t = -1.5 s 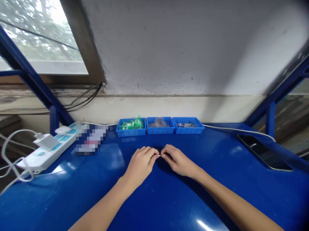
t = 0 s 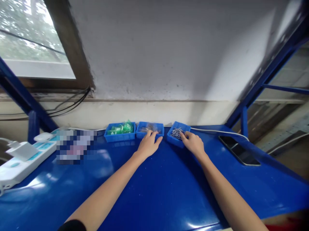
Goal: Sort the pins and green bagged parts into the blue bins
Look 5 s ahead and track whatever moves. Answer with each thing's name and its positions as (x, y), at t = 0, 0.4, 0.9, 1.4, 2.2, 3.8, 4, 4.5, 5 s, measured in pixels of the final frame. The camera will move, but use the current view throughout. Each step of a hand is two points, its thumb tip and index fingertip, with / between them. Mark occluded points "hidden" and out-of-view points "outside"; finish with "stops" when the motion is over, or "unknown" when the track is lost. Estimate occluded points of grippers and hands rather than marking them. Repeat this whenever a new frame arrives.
blue plastic bin: (150, 130) (148, 145) (146, 142) (151, 138) (149, 139) (135, 124) (130, 123) (130, 127) (144, 127)
blue plastic bin: (178, 134) (180, 133) (177, 134) (170, 138) (168, 137) (172, 125) (163, 125) (161, 139) (166, 135)
left hand: (162, 136)/(160, 133) (146, 162)/(142, 152) (140, 152)/(141, 148) (153, 152)/(157, 142) (148, 156)/(147, 139) (132, 145)/(127, 131) (127, 143)/(119, 128) (126, 143)/(117, 129) (139, 135)/(136, 120)
right hand: (180, 132)/(183, 138) (190, 136)/(187, 133) (187, 135)/(185, 131) (174, 137)/(173, 132) (169, 143)/(174, 133) (188, 132)/(186, 120) (177, 130)/(173, 119) (180, 143)/(170, 129) (184, 140)/(179, 126)

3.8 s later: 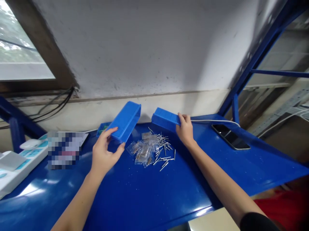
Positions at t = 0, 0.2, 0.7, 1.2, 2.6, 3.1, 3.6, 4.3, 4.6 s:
blue plastic bin: (103, 130) (103, 130) (103, 130) (103, 130) (103, 130) (114, 131) (111, 146) (116, 147) (106, 143)
blue plastic bin: (125, 122) (119, 121) (120, 125) (136, 124) (145, 124) stops
blue plastic bin: (166, 119) (157, 120) (155, 134) (160, 129) (171, 121) stops
left hand: (124, 143)/(117, 129) (119, 142)/(108, 128) (118, 142)/(107, 129) (132, 132)/(127, 118) (110, 131)/(105, 126) (110, 139)/(104, 125) (120, 153)/(125, 128) (126, 143)/(137, 128) (110, 137)/(117, 120)
right hand: (181, 124)/(179, 113) (170, 124)/(166, 113) (174, 137)/(163, 124) (178, 133)/(172, 119) (188, 107)/(185, 110) (180, 122)/(179, 125) (156, 137)/(154, 137) (148, 146)/(146, 143) (131, 179)/(127, 156)

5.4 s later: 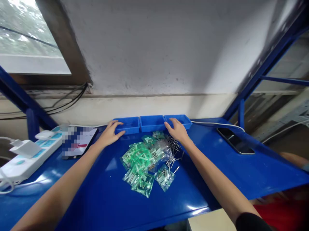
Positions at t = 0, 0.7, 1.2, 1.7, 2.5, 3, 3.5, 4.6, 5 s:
blue plastic bin: (127, 126) (122, 127) (119, 132) stops
left hand: (123, 131)/(121, 124) (141, 130)/(140, 122) (139, 136)/(137, 127) (146, 144)/(146, 145) (124, 138)/(126, 135) (124, 137)/(129, 136) (131, 137)/(134, 137) (137, 144)/(138, 142) (140, 146)/(144, 149)
right hand: (166, 123)/(170, 119) (163, 122)/(162, 116) (162, 126)/(162, 120) (162, 130)/(159, 129) (152, 144)/(148, 141) (149, 146)/(145, 143) (151, 145)/(143, 142) (150, 148)/(144, 142) (151, 145)/(145, 141)

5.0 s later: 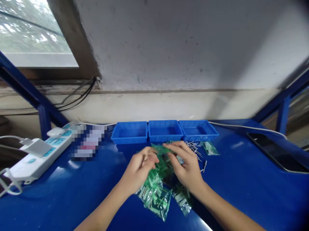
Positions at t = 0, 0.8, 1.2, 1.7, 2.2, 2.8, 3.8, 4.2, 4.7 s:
green bag of parts: (159, 155) (128, 133) stops
green bag of parts: hidden hidden hidden (157, 154) (156, 157) (160, 144) (170, 139) (160, 143) (167, 139)
left hand: (156, 156)/(160, 158) (141, 150)/(140, 148) (142, 157)/(141, 158) (146, 155)/(155, 156) (152, 152)/(156, 152) (160, 153)/(163, 151) (168, 146)/(169, 144) (164, 139)/(163, 138) (168, 150)/(171, 147)
right hand: (170, 154)/(162, 150) (178, 160)/(167, 157) (169, 161)/(161, 159) (161, 160)/(161, 144) (164, 158)/(160, 154) (171, 144)/(168, 149) (179, 139)/(175, 138) (178, 149)/(168, 138) (178, 139)/(175, 143)

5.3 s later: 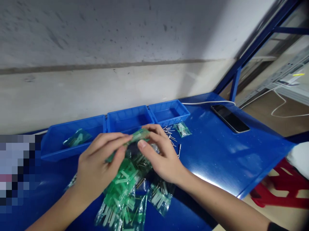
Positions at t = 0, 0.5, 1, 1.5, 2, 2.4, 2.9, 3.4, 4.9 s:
green bag of parts: (137, 137) (126, 137) (83, 138) (83, 138) (83, 138) (83, 138) (83, 138) hidden hidden
green bag of parts: hidden hidden hidden (116, 170) (113, 173) (118, 166) (114, 172) (74, 146) (74, 146)
left hand: (123, 146)/(130, 139) (116, 137)/(116, 140) (106, 168)/(100, 156) (97, 177)/(104, 179) (97, 175)/(113, 180) (110, 185)/(118, 177) (103, 174)/(106, 182) (74, 172)/(73, 160) (96, 178)/(99, 176)
right hand: (139, 143)/(135, 141) (144, 150)/(127, 138) (132, 162)/(124, 158) (126, 170)/(123, 171) (131, 175)/(121, 179) (123, 172)/(122, 175) (132, 176)/(111, 182) (129, 173)/(119, 169) (124, 184)/(113, 187)

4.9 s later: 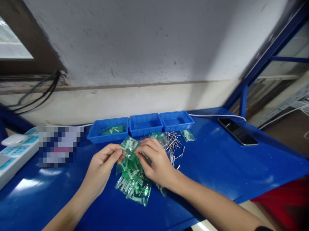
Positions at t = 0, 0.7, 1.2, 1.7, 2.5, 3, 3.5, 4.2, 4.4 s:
green bag of parts: (129, 146) (128, 151) (110, 131) stops
green bag of parts: hidden hidden hidden (130, 151) (128, 149) (134, 145) (130, 149) (126, 151) (123, 143)
left hand: (123, 151)/(123, 151) (124, 153)/(131, 158) (111, 134)/(108, 128) (126, 153)/(126, 150) (120, 143)/(127, 150) (132, 158)/(136, 158) (127, 151)/(126, 149) (119, 144)/(127, 155) (118, 143)/(117, 142)
right hand: (140, 155)/(133, 156) (141, 156)/(131, 155) (146, 148)/(139, 146) (136, 158)/(132, 156) (142, 154)/(131, 148) (140, 148)/(137, 155) (139, 153)/(131, 152) (139, 157)/(130, 155) (141, 154)/(131, 151)

